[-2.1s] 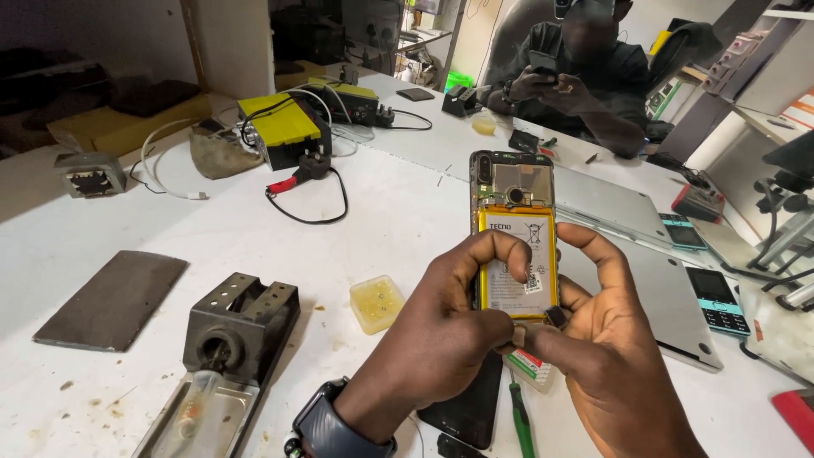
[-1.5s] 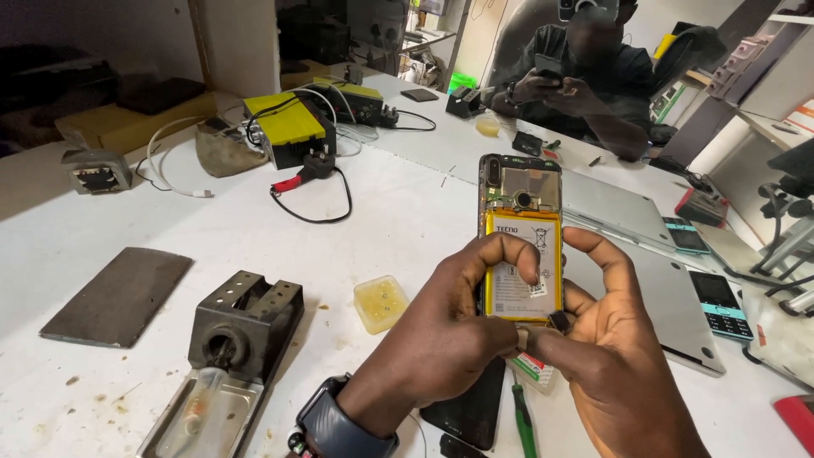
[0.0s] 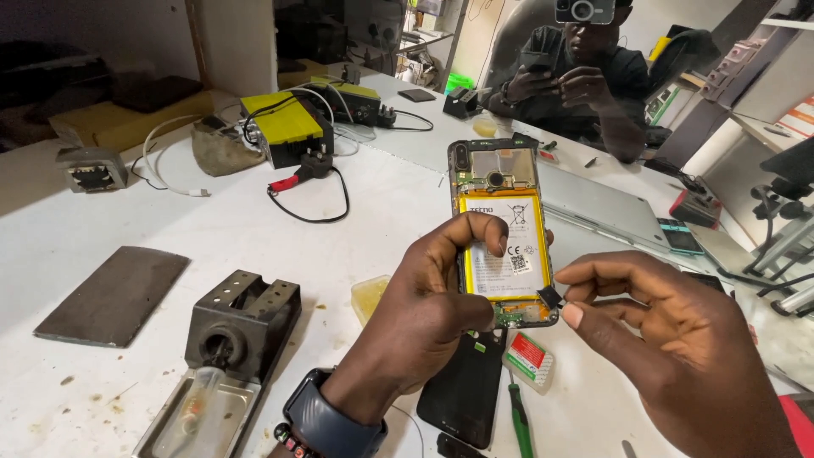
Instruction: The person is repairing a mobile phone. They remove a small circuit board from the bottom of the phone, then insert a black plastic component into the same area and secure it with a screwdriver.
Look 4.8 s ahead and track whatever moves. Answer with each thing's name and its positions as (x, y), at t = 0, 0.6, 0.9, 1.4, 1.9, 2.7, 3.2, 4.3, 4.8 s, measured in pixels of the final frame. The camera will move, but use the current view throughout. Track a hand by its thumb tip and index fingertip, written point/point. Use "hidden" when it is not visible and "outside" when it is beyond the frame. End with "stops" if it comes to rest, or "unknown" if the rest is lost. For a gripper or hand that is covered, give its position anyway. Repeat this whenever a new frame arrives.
opened Tecno smartphone with yellow-edged battery: (502, 234) (503, 236) (499, 235) (496, 232) (496, 235) (497, 245) (480, 227) (469, 181) (481, 210)
small black and silver speaker module: (551, 296) (548, 310) (540, 315) (541, 323) (539, 322) (532, 320) (522, 306) (498, 255) (507, 284)
left hand: (489, 324)/(491, 255) (495, 324)/(498, 259) (495, 324)/(494, 258) (494, 321)/(492, 255) (492, 321)/(491, 254) (509, 326)/(503, 256) (520, 305)/(492, 246) (511, 257)/(481, 203) (511, 286)/(493, 238)
right hand: (569, 311)/(561, 282) (555, 324)/(560, 311) (551, 331)/(550, 316) (558, 342)/(558, 308) (546, 340)/(555, 316) (547, 338)/(546, 312) (532, 326)/(535, 296) (502, 265)/(508, 256) (512, 292)/(516, 286)

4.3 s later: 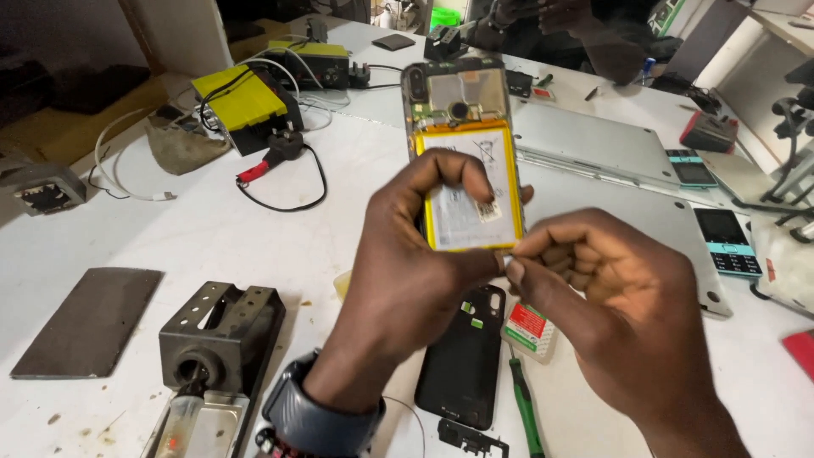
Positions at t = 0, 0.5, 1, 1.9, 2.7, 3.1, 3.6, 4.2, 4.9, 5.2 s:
opened Tecno smartphone with yellow-edged battery: (464, 172) (481, 207) (498, 227) (504, 234) (505, 237) (505, 236) (506, 234) (502, 232) (511, 238) (508, 241)
small black and silver speaker module: (506, 261) (518, 296) (539, 324) (539, 330) hidden hidden hidden (543, 332) (549, 340) (551, 344)
left hand: (522, 266)/(480, 202) (522, 302)/(497, 245) (557, 329)/(518, 280) (548, 342)/(522, 293) (553, 346)/(525, 292) (545, 351)/(522, 294) (541, 352)/(522, 292) (546, 346)/(513, 290) (528, 348)/(525, 298) (561, 338)/(519, 298)
right hand: (512, 269)/(519, 256) (525, 304)/(530, 294) (543, 329)/(554, 313) (541, 341)/(552, 333) (539, 336)/(555, 334) (541, 339)/(555, 339) (541, 337)/(556, 338) (568, 338)/(570, 310) (562, 336)/(585, 317) (552, 335)/(581, 318)

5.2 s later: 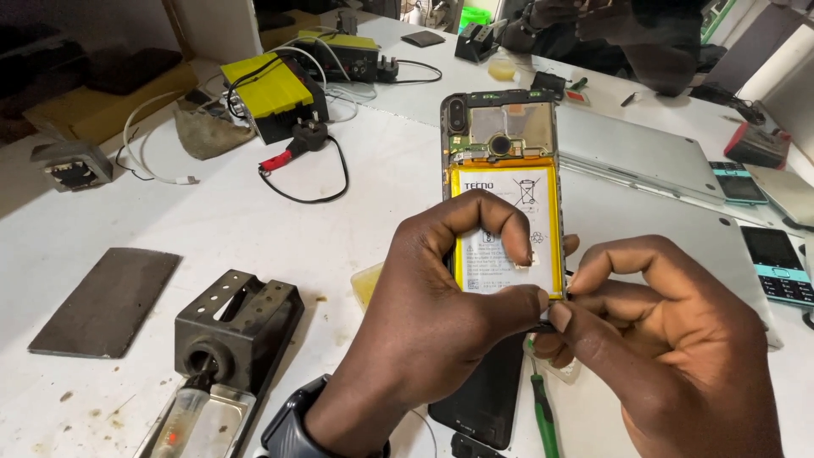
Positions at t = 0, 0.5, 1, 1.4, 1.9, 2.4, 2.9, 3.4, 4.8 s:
opened Tecno smartphone with yellow-edged battery: (504, 214) (494, 211) (501, 218) (452, 204) (456, 211) (455, 210) (451, 199) (480, 211) (470, 211)
narrow black plastic cover piece: (478, 448) (478, 448) (478, 448) (478, 448) (456, 455) (490, 425) (538, 380) (598, 308) (576, 324)
small black and silver speaker module: (546, 314) (543, 305) (525, 290) (511, 277) (515, 282) (514, 282) (513, 273) (538, 292) (523, 291)
left hand: (554, 305)/(512, 263) (547, 300)/(504, 255) (563, 314)/(513, 263) (504, 274)/(472, 236) (507, 283)/(478, 242) (505, 284)/(478, 239) (503, 272)/(472, 236) (537, 283)/(498, 249) (423, 163)/(482, 239)
right hand: (548, 308)/(577, 292) (564, 311)/(569, 279) (552, 309)/(574, 285) (504, 390)/(515, 404) outside (491, 445)/(512, 449) (543, 325)/(531, 348) (623, 267)/(596, 259) (612, 285)/(598, 262)

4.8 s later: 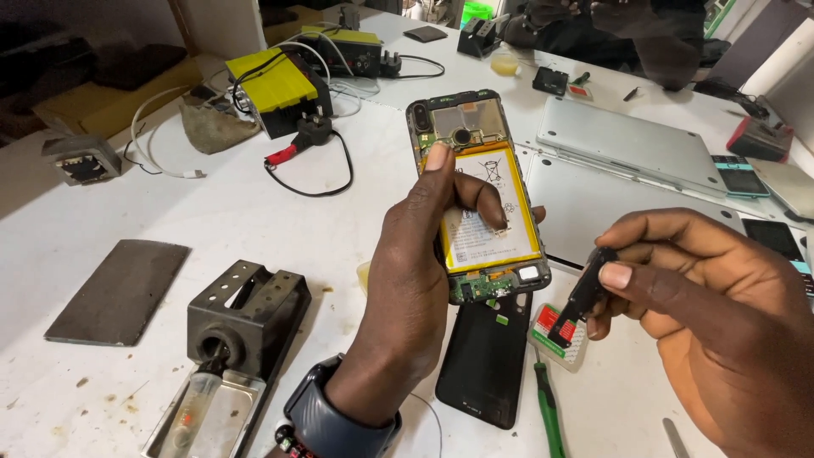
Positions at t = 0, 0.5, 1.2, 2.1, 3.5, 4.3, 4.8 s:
opened Tecno smartphone with yellow-edged battery: (478, 196) (480, 201) (448, 192) (492, 205) (486, 210) stops
narrow black plastic cover piece: (581, 298) (515, 315) (590, 255) (575, 257) (564, 285) (516, 297) (495, 296)
small black and silver speaker module: (529, 272) (523, 286) (496, 271) (535, 297) (533, 292) hidden hidden
left hand: (433, 150)/(490, 224) (471, 169)/(495, 215) (436, 156)/(462, 196) (538, 212)/(515, 249) (487, 169)/(505, 235) (470, 163)/(505, 226) (477, 176)/(513, 222)
right hand: (615, 270)/(601, 248) (499, 331)/(496, 313) (627, 273)/(624, 238) (575, 284)/(583, 234) (568, 309)/(551, 258) (567, 310)/(530, 268) (572, 294)/(526, 272)

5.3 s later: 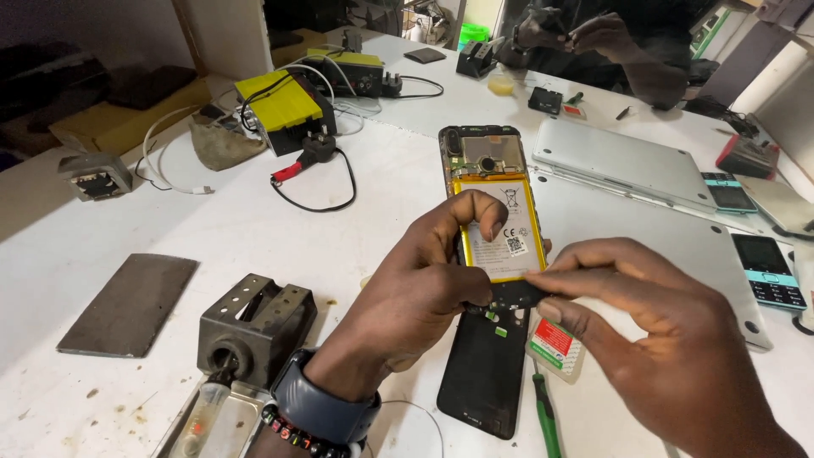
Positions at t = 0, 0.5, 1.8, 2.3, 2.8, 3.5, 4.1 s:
opened Tecno smartphone with yellow-edged battery: (492, 219) (497, 201) (503, 199) (497, 203) (461, 212) (473, 208) (488, 218)
narrow black plastic cover piece: (506, 295) (518, 287) (544, 302) (524, 289) (515, 285) (523, 285) (528, 295)
left hand: (480, 300)/(481, 240) (519, 289)/(492, 238) (553, 293)/(489, 260) (529, 238)/(404, 132) (389, 199)/(476, 166) (400, 203)/(489, 163) (424, 216)/(499, 173)
right hand: (556, 305)/(534, 275) (552, 283)/(525, 315) (572, 290)/(533, 309) (575, 283)/(553, 324) (521, 298)/(542, 246) (516, 312)/(544, 244) (522, 330)/(570, 264)

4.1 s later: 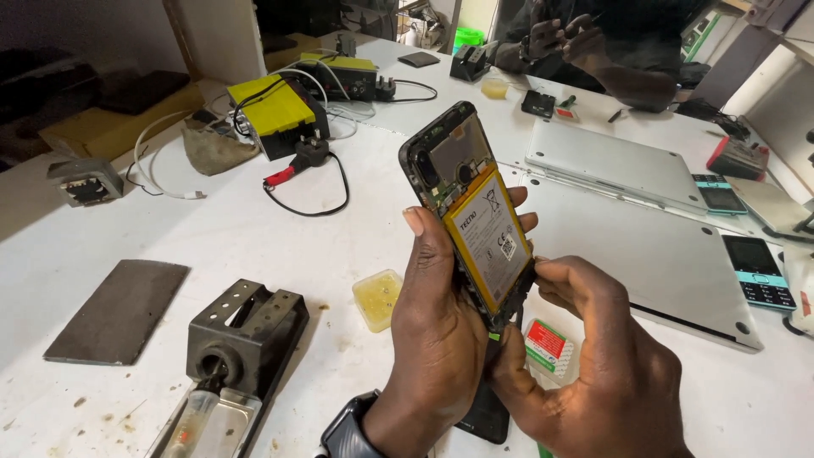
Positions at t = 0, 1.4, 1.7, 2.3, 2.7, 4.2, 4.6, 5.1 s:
opened Tecno smartphone with yellow-edged battery: (474, 220) (445, 216) (446, 222) (482, 223) (488, 226) (450, 197) (481, 184) (464, 176)
narrow black plastic cover piece: (515, 296) (499, 295) (488, 300) (524, 291) (521, 299) (491, 265) (520, 266) (512, 258)
green-handled screwdriver: (544, 450) (544, 450) (544, 450) (544, 450) (544, 450) (621, 438) (665, 297) (680, 292)
left hand: (410, 218)/(486, 175) (370, 214)/(463, 174) (369, 199)/(466, 178) (505, 300)/(478, 189) (510, 306)/(493, 191) (486, 242)/(457, 196) (515, 249)/(476, 176) (510, 240)/(459, 169)
right hand: (510, 332)/(556, 265) (498, 315)/(512, 278) (514, 312)/(503, 285) (567, 296)/(580, 283) (546, 278)/(527, 329) (589, 403)/(625, 406) (650, 317)/(665, 289) (668, 307)/(716, 277)

